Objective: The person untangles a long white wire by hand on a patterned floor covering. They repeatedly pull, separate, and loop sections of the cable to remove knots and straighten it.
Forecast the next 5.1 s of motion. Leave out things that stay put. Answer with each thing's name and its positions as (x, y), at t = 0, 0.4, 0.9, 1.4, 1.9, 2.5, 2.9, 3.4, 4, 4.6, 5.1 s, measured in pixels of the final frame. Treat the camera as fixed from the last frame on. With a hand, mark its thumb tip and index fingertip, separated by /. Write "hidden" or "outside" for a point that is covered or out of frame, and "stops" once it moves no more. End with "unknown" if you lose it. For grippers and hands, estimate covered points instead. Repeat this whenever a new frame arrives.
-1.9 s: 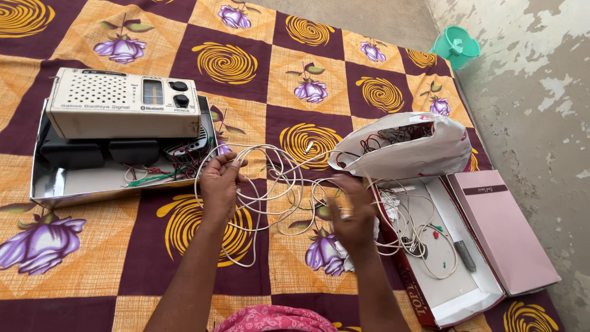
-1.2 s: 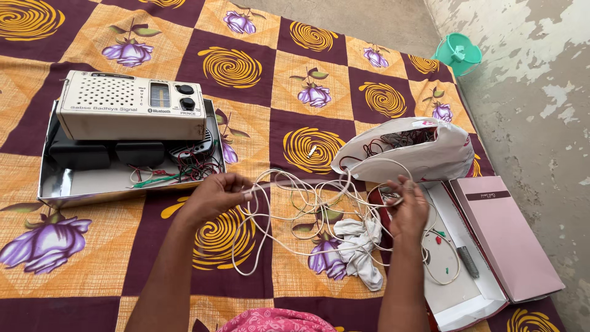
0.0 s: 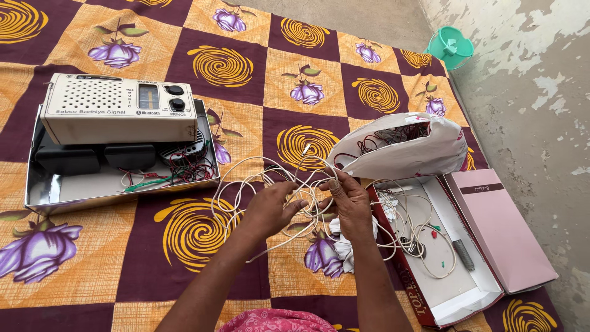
left hand: (302, 200)/(290, 186) (299, 193)/(298, 192) (296, 186)/(295, 192) (295, 189)/(296, 188) (279, 179)/(276, 186) (265, 173)/(261, 178) (250, 175)/(245, 180) (247, 174)/(239, 169) (292, 192)/(290, 182) (283, 191)/(288, 187) (283, 193)/(282, 185)
right hand: (334, 183)/(329, 169) (345, 182)/(340, 170) (308, 197)/(310, 185) (305, 200)/(301, 194) (318, 211)/(315, 206) (350, 218)/(339, 218) (395, 213)/(383, 223) (390, 193)/(386, 186) (361, 179)/(358, 171) (329, 182)/(322, 178) (313, 200)/(308, 205)

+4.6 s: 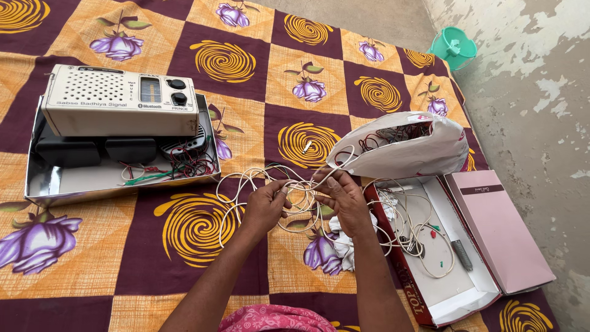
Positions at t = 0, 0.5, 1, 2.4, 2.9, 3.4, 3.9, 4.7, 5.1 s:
left hand: (286, 189)/(291, 185) (286, 191)/(285, 182) (283, 192)/(281, 183) (84, 183)/(101, 186) (148, 186)/(119, 178) (296, 211)/(287, 199) (292, 202)/(289, 208) (276, 216)/(267, 209) (275, 209)/(275, 205)
right hand: (332, 181)/(325, 177) (315, 198)/(311, 203) (314, 191)/(309, 191) (407, 199)/(400, 198) (365, 196)/(365, 192) (302, 221)/(300, 210) (321, 194)/(324, 189) (313, 196)/(312, 188) (309, 201)/(311, 199)

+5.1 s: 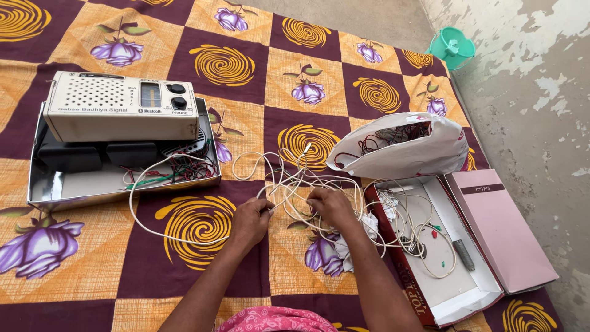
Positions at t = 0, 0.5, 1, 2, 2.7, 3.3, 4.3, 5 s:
long white wire: (295, 184) (292, 187) (292, 185) (288, 182) (287, 186) (266, 183) (292, 186) (329, 185)
left hand: (273, 210)/(273, 207) (278, 206)/(277, 205) (277, 205)/(269, 204) (224, 143)/(222, 146) (252, 118)/(265, 129) (96, 170)/(120, 165) (263, 147)/(262, 150) (152, 75)/(155, 74)
right hand: (307, 201)/(309, 200) (311, 176)/(317, 173) (311, 160)/(311, 159) (381, 126)/(380, 126) (345, 116)/(345, 116) (298, 165)/(295, 149) (352, 219)/(342, 211) (364, 173)/(358, 176)

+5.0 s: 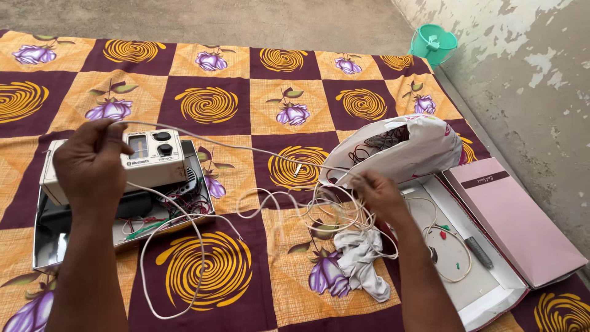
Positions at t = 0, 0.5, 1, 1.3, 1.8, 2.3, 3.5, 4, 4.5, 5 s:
long white wire: (313, 201) (294, 192) (304, 191) (301, 208) (295, 199) (296, 196) (300, 195) (300, 199) (297, 195) (303, 197)
left hand: (128, 128)/(131, 125) (294, 181)/(288, 171) (227, 135)/(217, 138) (248, 162)/(236, 162) (298, 183)/(299, 187) (266, 173)/(274, 179) (288, 188)/(283, 190) (286, 190)/(283, 191) (277, 191)/(275, 193) (278, 181)/(278, 184)
right hand: (352, 183)/(347, 186) (300, 184)/(305, 190) (322, 189)/(320, 188) (318, 183)/(314, 180) (311, 194)/(304, 180) (343, 191)/(337, 192) (315, 190)/(313, 190) (319, 192)/(321, 178) (324, 182)/(319, 180) (319, 197)/(322, 193)

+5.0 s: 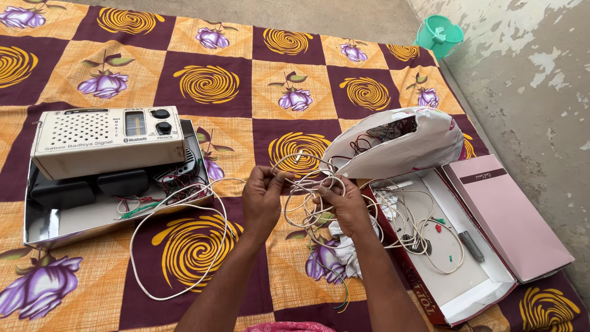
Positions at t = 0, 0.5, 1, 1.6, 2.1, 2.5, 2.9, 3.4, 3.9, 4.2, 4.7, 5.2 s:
long white wire: (304, 189) (299, 188) (352, 192) (320, 196) (319, 198) (296, 189) (288, 192) (302, 182) (284, 191) (267, 205) (280, 190) (297, 189)
left hand: (281, 172)/(280, 175) (201, 142)/(202, 145) (102, 137)/(103, 141) (116, 156)/(82, 151) (300, 213)/(302, 212) (255, 175)/(266, 185) (246, 171)/(256, 184) (124, 142)/(140, 152) (129, 169)/(134, 179) (135, 171)/(139, 180) (148, 173)/(142, 167) (280, 179)/(284, 171)
right hand: (321, 189)/(323, 186) (350, 212)/(347, 190) (448, 203)/(452, 197) (370, 193)/(366, 185) (372, 179)/(367, 172) (373, 182)/(386, 165) (293, 208)/(292, 199) (410, 189)/(404, 194) (385, 191)/(391, 184) (291, 224)/(293, 208) (302, 216)/(299, 212) (330, 212)/(321, 200)

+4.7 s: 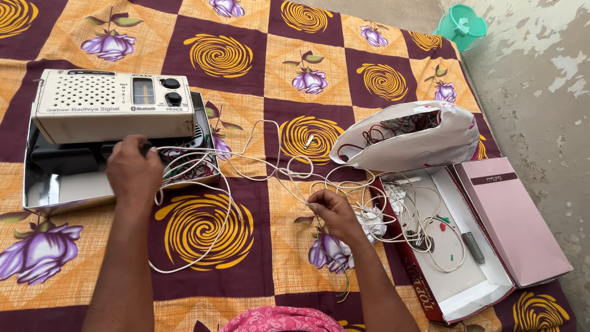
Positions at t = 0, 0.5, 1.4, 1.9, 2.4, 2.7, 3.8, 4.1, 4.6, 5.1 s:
long white wire: (290, 177) (310, 178) (326, 178) (314, 173) (307, 174) (298, 180) (324, 183) (319, 189) (311, 188) (307, 193)
left hand: (157, 147)/(150, 140) (294, 166)/(297, 159) (317, 188)/(314, 194) (238, 170)/(240, 172) (151, 151)/(152, 151) (144, 159)/(141, 156) (326, 182)/(320, 191) (315, 191)/(312, 199) (263, 168)/(265, 173) (215, 144)/(219, 152)
right hand: (310, 205)/(307, 201) (341, 206)/(333, 193) (362, 187)/(356, 176) (398, 177)/(398, 178) (425, 188)/(423, 192) (392, 192)/(394, 192) (364, 187)/(370, 171) (330, 192)/(330, 173) (377, 173)/(373, 169) (406, 175)/(405, 171)

